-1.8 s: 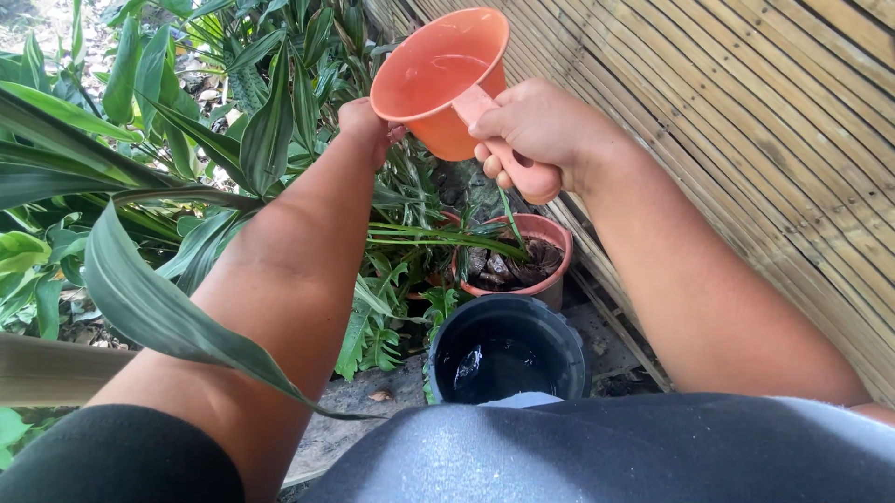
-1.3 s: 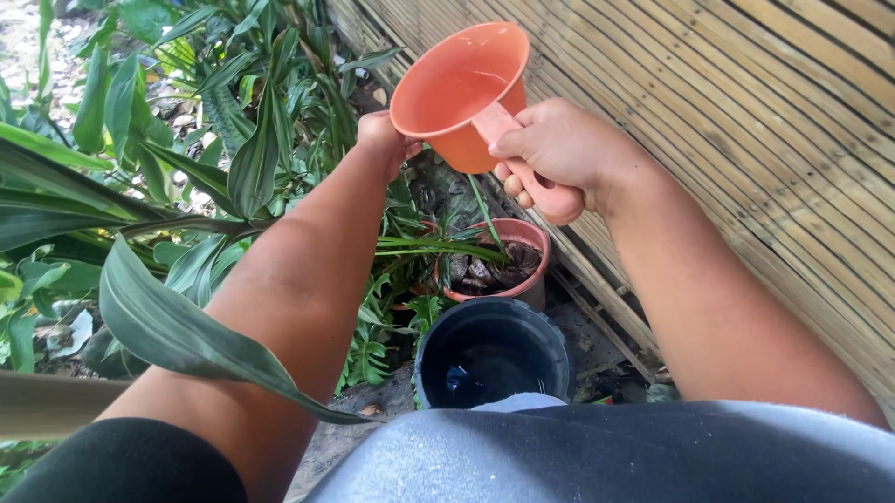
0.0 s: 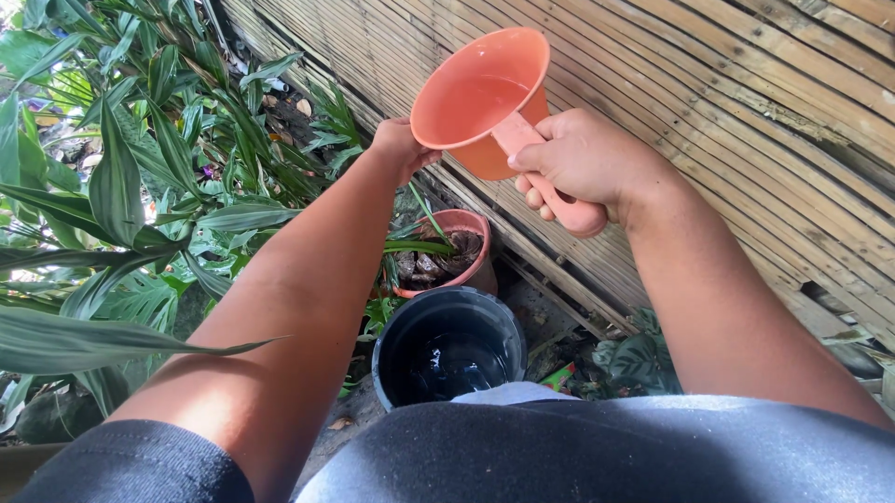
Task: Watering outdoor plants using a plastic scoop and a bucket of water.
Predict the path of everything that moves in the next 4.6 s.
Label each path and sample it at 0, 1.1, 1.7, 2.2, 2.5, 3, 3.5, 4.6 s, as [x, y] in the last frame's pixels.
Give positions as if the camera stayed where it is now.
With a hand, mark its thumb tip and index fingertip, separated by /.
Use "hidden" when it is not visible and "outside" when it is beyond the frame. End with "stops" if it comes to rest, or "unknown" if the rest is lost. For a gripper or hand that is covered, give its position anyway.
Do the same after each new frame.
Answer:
orange plastic water scoop: [492, 112] [489, 116] [504, 93] [496, 90] [446, 97] [294, 125] [267, 164] [166, 497]
left hand: [441, 124]/[442, 125] [435, 123]/[441, 125] [448, 116]/[430, 125] [436, 108]/[438, 116] [379, 126]/[390, 132] [271, 164]/[282, 165] [233, 150]/[245, 152] [116, 389]/[111, 376]
right hand: [515, 154]/[511, 170] [512, 156]/[507, 171] [521, 143]/[518, 156] [518, 136]/[513, 151] [470, 146]/[471, 161] [338, 171]/[341, 183] [312, 187]/[319, 207] outside

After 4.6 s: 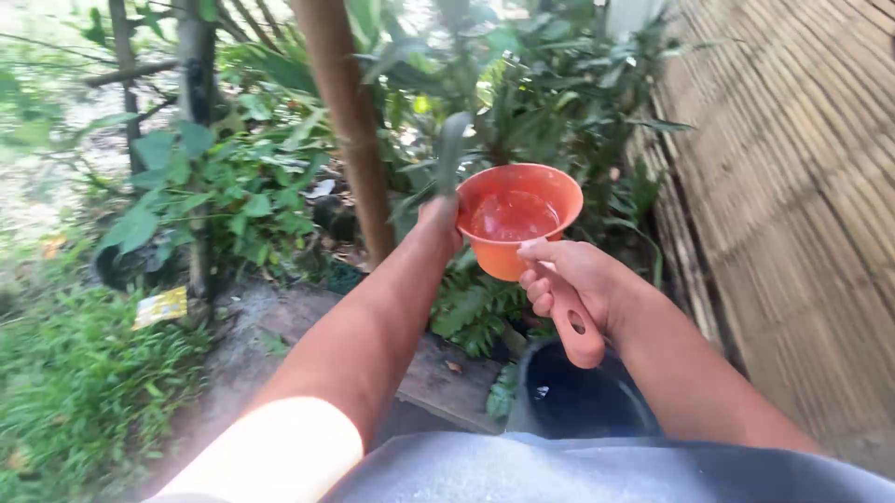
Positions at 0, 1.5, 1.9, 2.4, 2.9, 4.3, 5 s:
orange plastic water scoop: [524, 226] [163, 79] [167, 42] [167, 21] [165, 7] [150, 4] [162, 1]
left hand: [465, 197]/[472, 189] [169, 100]/[174, 89] [181, 77]/[189, 74] [200, 65]/[209, 66] [198, 46]/[204, 48] [195, 55]/[201, 56] [201, 51]/[208, 54]
right hand: [524, 252]/[527, 258] [174, 94]/[180, 103] [176, 58]/[183, 66] [170, 41]/[176, 43] [167, 28]/[174, 33] [154, 25]/[162, 29] [166, 22]/[174, 27]

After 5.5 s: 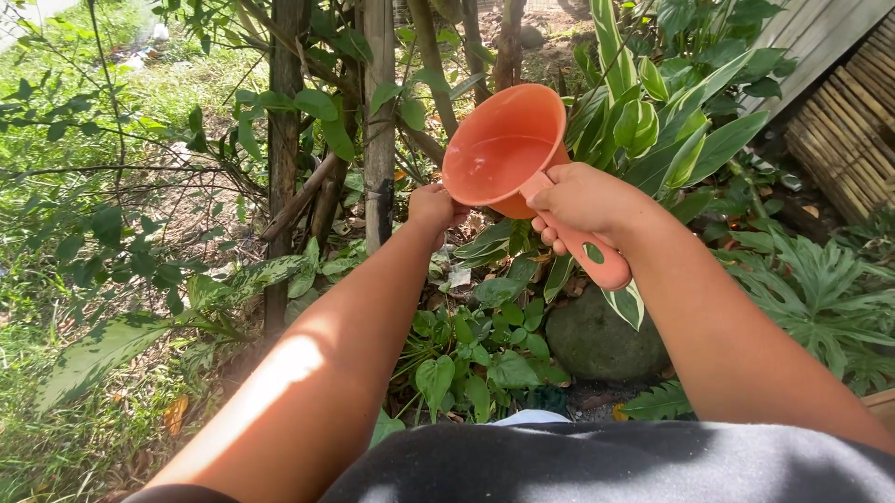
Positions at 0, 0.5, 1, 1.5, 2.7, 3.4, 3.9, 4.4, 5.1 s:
orange plastic water scoop: [515, 162] [520, 163] [498, 165] [514, 157] [501, 162] [677, 188] outside outside [758, 81]
left hand: [454, 189]/[463, 188] [463, 193]/[467, 192] [439, 194]/[449, 195] [462, 183]/[469, 188] [437, 189]/[448, 191] [573, 175]/[576, 184] [752, 207]/[759, 216] [714, 180]/[722, 185] [650, 93]/[661, 95]
right hand: [533, 201]/[526, 201] [538, 201]/[529, 201] [518, 201]/[510, 202] [533, 197]/[526, 196] [521, 201]/[513, 202] [692, 219]/[677, 215] outside [891, 225]/[868, 215] [750, 105]/[741, 105]

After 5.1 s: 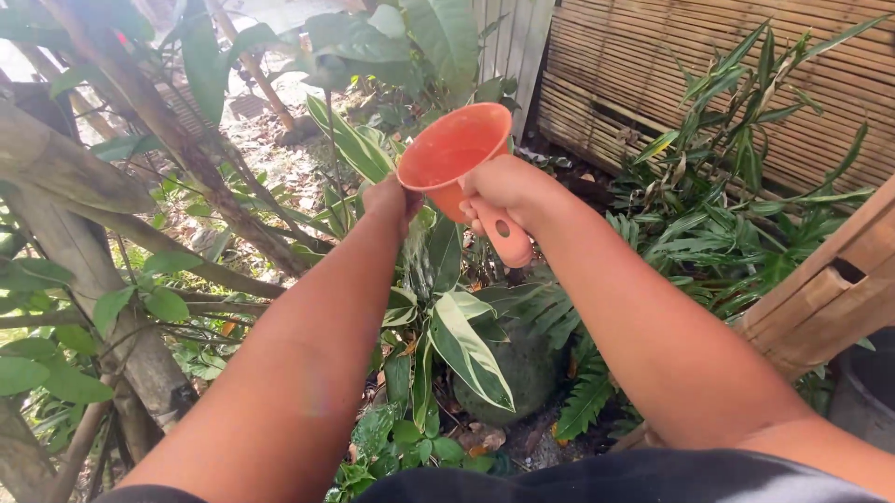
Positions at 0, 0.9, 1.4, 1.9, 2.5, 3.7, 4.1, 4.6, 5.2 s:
orange plastic water scoop: [461, 166] [545, 232] [499, 167] [480, 146] [622, 222] [463, 191] [498, 223] [575, 284] [462, 485]
left hand: [400, 182]/[409, 181] [486, 227]/[491, 230] [436, 183]/[447, 179] [428, 157]/[431, 158] [538, 222]/[553, 219] [417, 210]/[423, 205] [430, 231]/[435, 230] [449, 286]/[454, 284] [349, 410]/[356, 404]
right hand: [468, 189]/[462, 190] [574, 269]/[561, 265] [510, 204]/[516, 211] [490, 164]/[492, 167] [640, 266]/[630, 254] [477, 226]/[478, 222] [518, 255]/[520, 251] [613, 328]/[595, 316] outside

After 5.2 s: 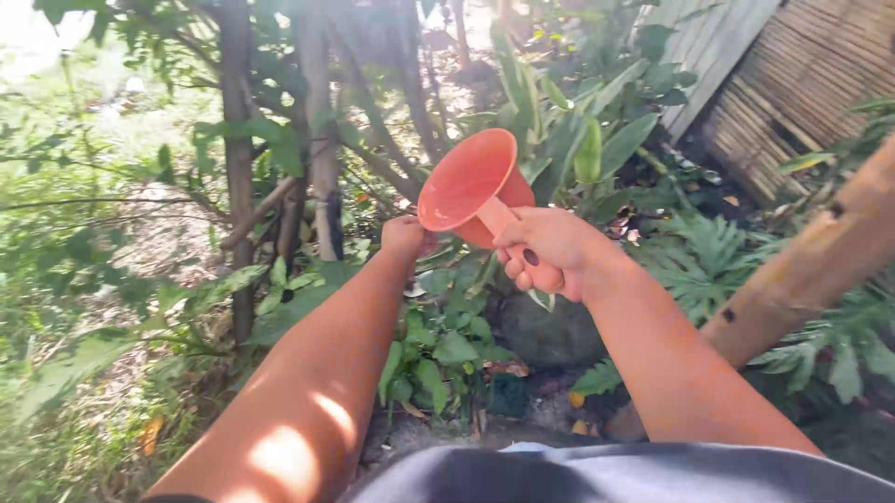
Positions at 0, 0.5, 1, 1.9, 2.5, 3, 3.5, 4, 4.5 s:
orange plastic water scoop: [480, 194] [372, 211] [343, 227] [335, 235] [336, 228] [331, 214] [338, 217] [313, 228] [272, 242]
left hand: [427, 224]/[433, 223] [366, 232]/[369, 236] [345, 242]/[355, 242] [349, 245]/[353, 248] [351, 237]/[355, 240] [347, 233]/[352, 233] [347, 228]/[354, 236] [321, 239]/[328, 244] [288, 262]/[291, 262]
right hand: [497, 239]/[494, 234] [394, 254]/[394, 249] [364, 274]/[358, 260] [354, 294]/[351, 282] [355, 288]/[352, 277] [354, 275]/[349, 263] [358, 271]/[355, 261] [338, 282]/[334, 269] [309, 296]/[299, 274]

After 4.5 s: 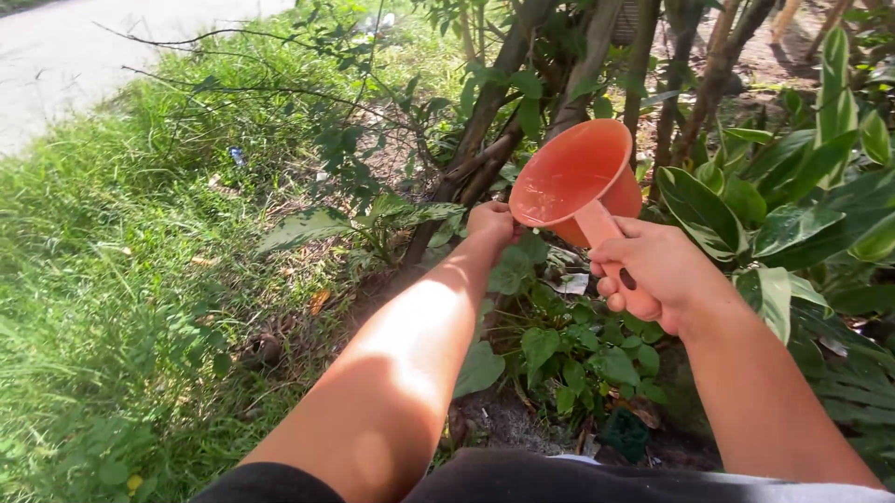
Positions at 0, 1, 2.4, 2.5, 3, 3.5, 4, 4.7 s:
orange plastic water scoop: [580, 189] [575, 171] [620, 168] [623, 167] [643, 168] [694, 165] [728, 172] [776, 167]
left hand: [517, 212]/[518, 213] [513, 204]/[517, 205] [549, 193]/[553, 197] [550, 193]/[553, 196] [561, 197]/[567, 200] [612, 197]/[614, 199] [632, 196]/[636, 200] [663, 201]/[674, 199]
right hand: [597, 252]/[583, 227] [592, 231]/[576, 214] [636, 222]/[623, 211] [637, 223]/[625, 211] [652, 224]/[642, 214] [697, 224]/[686, 217] [730, 228]/[716, 216] [763, 223]/[753, 213]

